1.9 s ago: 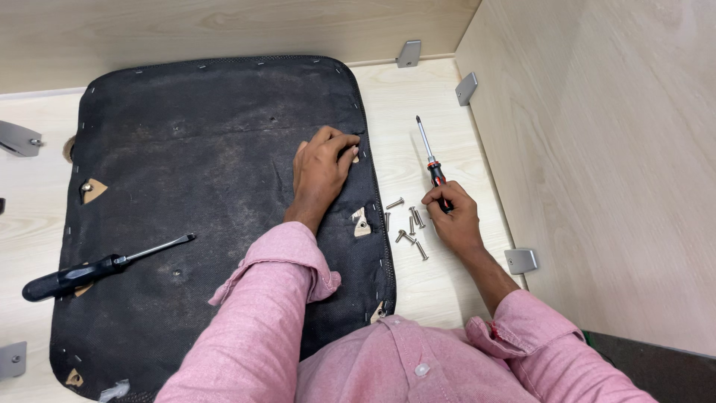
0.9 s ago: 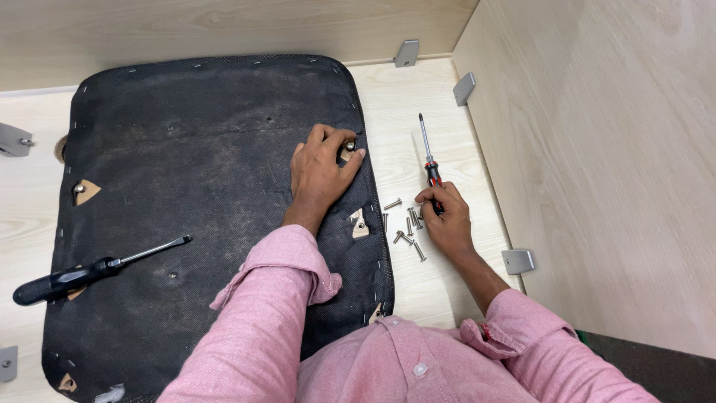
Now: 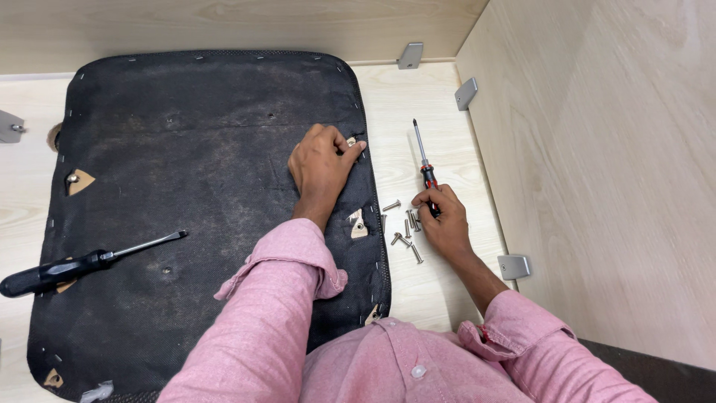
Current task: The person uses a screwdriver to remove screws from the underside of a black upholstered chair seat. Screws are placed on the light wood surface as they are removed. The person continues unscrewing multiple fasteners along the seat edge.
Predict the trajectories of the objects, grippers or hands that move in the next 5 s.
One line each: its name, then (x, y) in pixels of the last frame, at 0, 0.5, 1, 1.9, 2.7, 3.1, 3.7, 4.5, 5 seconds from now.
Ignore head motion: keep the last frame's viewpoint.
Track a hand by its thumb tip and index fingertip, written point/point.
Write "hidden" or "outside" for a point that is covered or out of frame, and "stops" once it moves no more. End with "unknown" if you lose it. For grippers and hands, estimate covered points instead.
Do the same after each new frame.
left hand: (361, 149)/(341, 155) (353, 153)/(358, 140) (364, 157)/(352, 142) (358, 152)/(349, 150) (358, 150)/(342, 152) (365, 140)/(341, 159) (353, 151)/(350, 145) (365, 143)/(350, 133) (358, 151)/(352, 130)

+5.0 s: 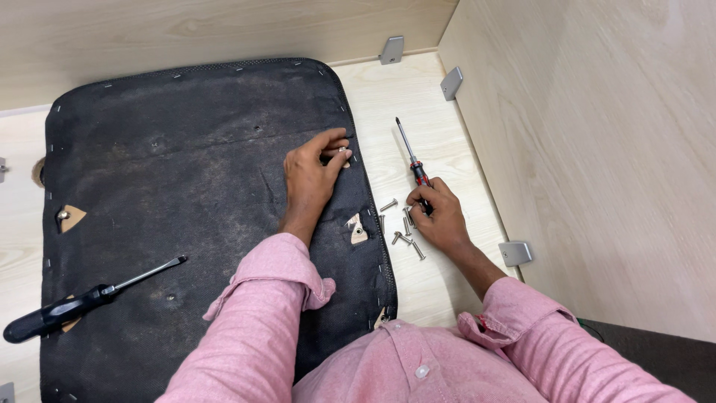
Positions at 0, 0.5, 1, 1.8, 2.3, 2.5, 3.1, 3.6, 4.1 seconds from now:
left hand: (349, 152)/(342, 131) (351, 149)/(345, 137) (351, 152)/(341, 141) (349, 149)/(336, 151) (350, 156)/(341, 143) (361, 144)/(351, 144) (350, 149)/(345, 144) stops

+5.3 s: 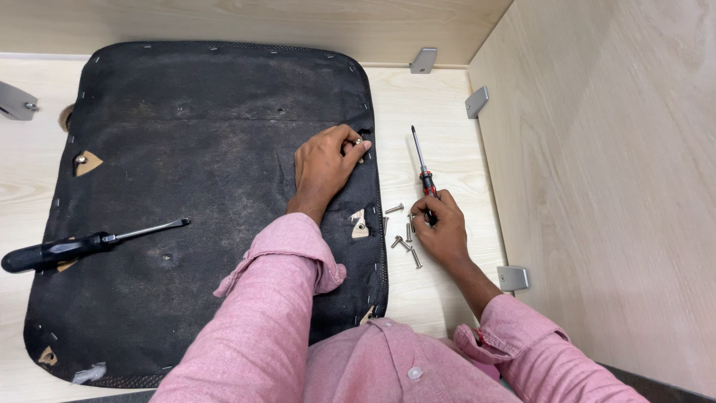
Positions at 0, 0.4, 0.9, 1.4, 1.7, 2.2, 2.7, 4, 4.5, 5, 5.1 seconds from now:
left hand: (367, 145)/(355, 146) (366, 135)/(349, 146) (371, 140)/(355, 128) (367, 138)/(351, 140) (361, 129)/(354, 148) (371, 149)/(366, 133) (372, 141)/(358, 145) (370, 142)/(359, 136) (366, 142)/(356, 144) (364, 149)/(364, 139) (366, 149)/(360, 141)

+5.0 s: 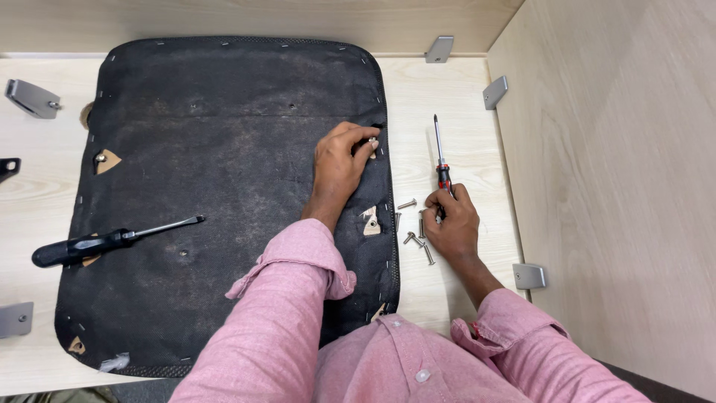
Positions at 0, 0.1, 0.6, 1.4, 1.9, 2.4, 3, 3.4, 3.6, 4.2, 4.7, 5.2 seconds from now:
red and black Phillips screwdriver: (442, 168) (441, 168) (441, 169) (440, 169) (438, 168) (438, 169) (442, 170) (420, 155) (394, 148) (276, 182) (224, 194) (172, 171)
black flathead screwdriver: (120, 238) (120, 238) (120, 238) (120, 238) (120, 238) (120, 238) (120, 238) (120, 238) (120, 238) (120, 238) (93, 232) (125, 195)
silver screw: (373, 140) (371, 139) (368, 134) (374, 143) hidden hidden (399, 216) stops
left hand: (374, 143)/(374, 133) (376, 142)/(371, 135) (376, 134)/(359, 140) (388, 144)/(370, 149) (401, 182)/(406, 189) (407, 183)/(407, 189) (401, 180)/(406, 147) (331, 162)/(321, 121) (296, 170)/(280, 128) (246, 212)/(226, 182) (219, 211)/(187, 185) (226, 223)/(217, 221)
right hand: (433, 208)/(430, 205) (433, 207)/(430, 205) (431, 208)/(430, 207) (431, 208)/(429, 208) (428, 209)/(428, 208) (427, 208)/(428, 207) (434, 203)/(429, 193) (418, 192)/(439, 154) (395, 187)/(408, 152) (299, 213)/(298, 176) (255, 217)/(250, 198) (201, 194)/(202, 176)

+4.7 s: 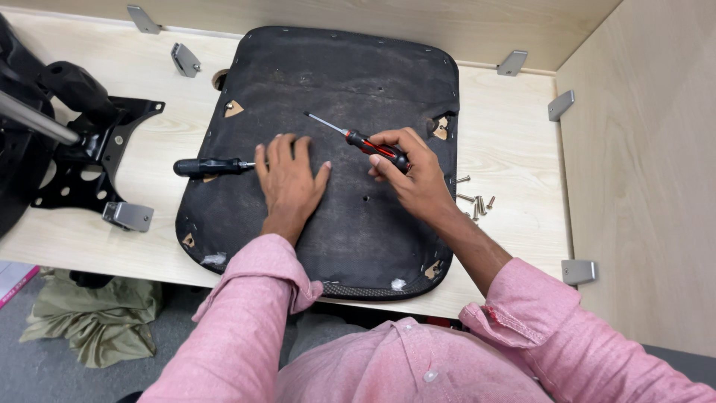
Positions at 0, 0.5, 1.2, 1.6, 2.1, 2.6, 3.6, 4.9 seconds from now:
red and black Phillips screwdriver: (354, 138) (318, 116) (278, 121) (253, 118) (253, 90) (243, 91) (201, 55) (191, 66)
black flathead screwdriver: (237, 166) (273, 138) (309, 119) (310, 167) stops
left hand: (326, 166)/(306, 141) (334, 174)/(325, 173) (336, 200)/(340, 177) (223, 165)/(228, 160) (241, 150)/(225, 111) (241, 133)/(216, 93) (237, 114)/(232, 111) (237, 117)/(227, 112)
right hand: (374, 158)/(371, 144) (337, 136)/(337, 123) (297, 136)/(313, 106) (281, 114)/(297, 88) (270, 97)/(271, 82) (252, 97)/(253, 80) (187, 45)/(186, 14) (168, 53)/(154, 15)

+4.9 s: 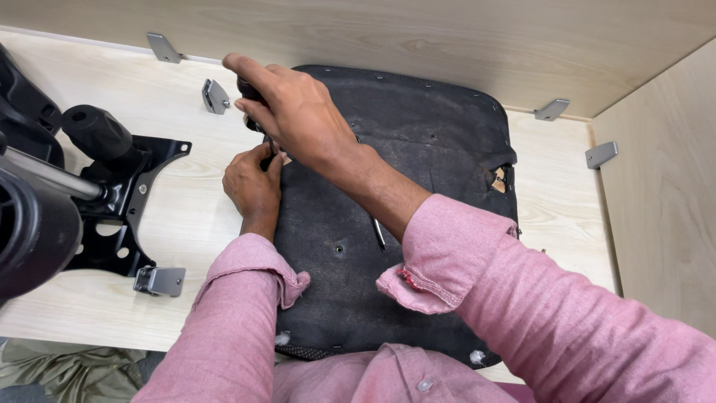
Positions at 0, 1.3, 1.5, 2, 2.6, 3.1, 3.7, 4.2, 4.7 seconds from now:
red and black Phillips screwdriver: (262, 115) (264, 103) (262, 103) (254, 105) (254, 100) (254, 100) (247, 98) (242, 86) (246, 95)
left hand: (283, 155)/(272, 149) (280, 160)/(272, 151) (278, 161)/(270, 149) (290, 168)/(274, 147) (289, 168)/(272, 145) (288, 169)/(270, 141) (280, 163)/(271, 146) stops
right hand: (239, 101)/(230, 61) (249, 78)/(246, 30) (248, 78)/(238, 39) (225, 88)/(232, 51) (226, 74)/(227, 38) (245, 80)/(225, 37) (226, 93)/(216, 52) (240, 82)/(216, 37) (221, 86)/(213, 55)

